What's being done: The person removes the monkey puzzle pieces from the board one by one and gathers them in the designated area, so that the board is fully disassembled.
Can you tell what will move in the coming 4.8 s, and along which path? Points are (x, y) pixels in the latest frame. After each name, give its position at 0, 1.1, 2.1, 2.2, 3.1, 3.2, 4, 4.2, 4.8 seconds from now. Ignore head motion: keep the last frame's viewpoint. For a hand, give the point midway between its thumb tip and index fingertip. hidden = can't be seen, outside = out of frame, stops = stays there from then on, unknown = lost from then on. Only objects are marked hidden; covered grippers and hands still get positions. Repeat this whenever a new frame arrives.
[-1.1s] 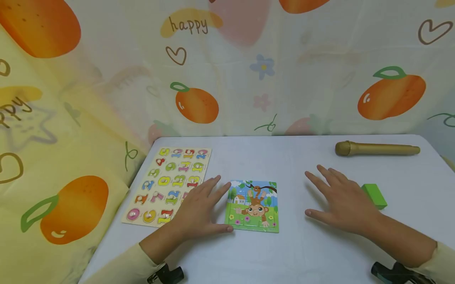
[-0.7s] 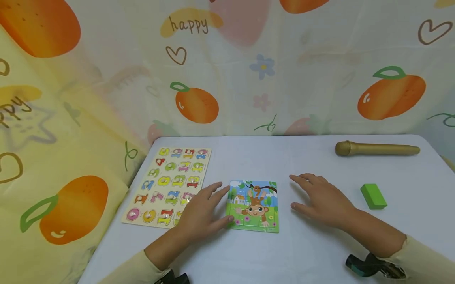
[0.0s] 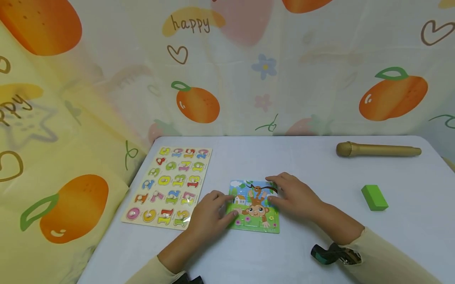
puzzle piece with cloud and leaves: (240, 190) (240, 190) (241, 190) (241, 190) (244, 189) (244, 189) (245, 185) (254, 183) (275, 186)
right hand: (263, 189) (236, 188) (239, 187) (238, 187) (237, 185) (238, 185) (239, 179) (247, 177) (269, 178)

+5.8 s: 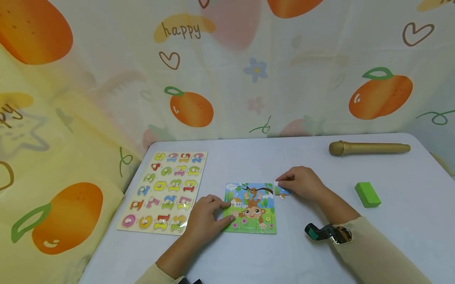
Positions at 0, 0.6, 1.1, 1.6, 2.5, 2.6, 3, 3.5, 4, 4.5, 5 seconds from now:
right hand: (274, 181) (274, 182) (268, 176) (258, 177) (237, 183) (237, 185) (235, 190) (236, 193) (239, 193) (240, 193) (237, 190)

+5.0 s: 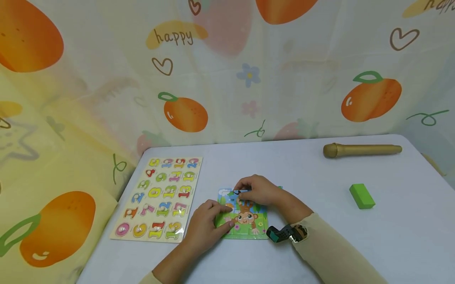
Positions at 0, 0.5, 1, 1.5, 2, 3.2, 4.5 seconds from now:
puzzle piece with monkey tail: (242, 196) (243, 193) (258, 189) (282, 189) (294, 190) (296, 191) hidden
left hand: (229, 216) (229, 216) (229, 216) (229, 216) (229, 216) (228, 216) (245, 214)
right hand: (232, 194) (234, 192) (250, 187) (274, 185) (287, 187) (288, 187) (258, 185)

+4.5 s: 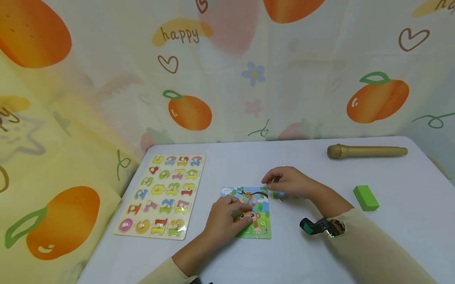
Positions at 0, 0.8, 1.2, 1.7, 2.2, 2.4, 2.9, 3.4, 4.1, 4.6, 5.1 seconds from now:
puzzle piece with branch and sky: (260, 196) (260, 196) (257, 195) (257, 193) (257, 193) (255, 194) (257, 192) (260, 193) (286, 188) (308, 191) (323, 191)
right hand: (261, 184) (247, 193) (247, 198) (248, 202) (248, 200) (247, 195) (246, 190) (250, 191) (274, 181) (298, 184) (314, 185)

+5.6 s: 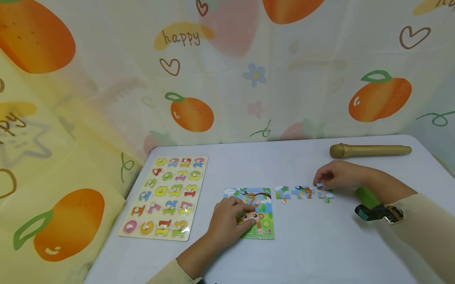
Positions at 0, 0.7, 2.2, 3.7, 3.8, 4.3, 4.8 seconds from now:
left hand: (250, 214) (251, 214) (226, 213) stops
right hand: (313, 186) (314, 186) (248, 202) (231, 207) stops

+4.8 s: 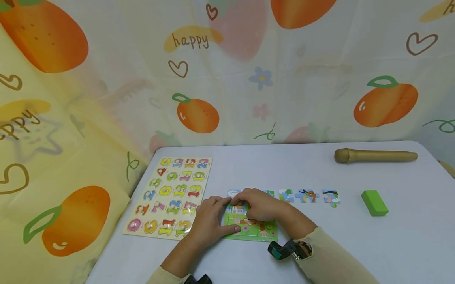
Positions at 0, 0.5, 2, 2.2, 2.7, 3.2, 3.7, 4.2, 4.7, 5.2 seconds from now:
puzzle piece with house and grass: (238, 211) (238, 210) (237, 209) (239, 207) (252, 205) (283, 204) (290, 215) stops
right hand: (236, 209) (235, 208) (235, 204) (235, 201) (249, 199) (278, 200) (285, 212) (286, 210) (287, 211) (286, 205)

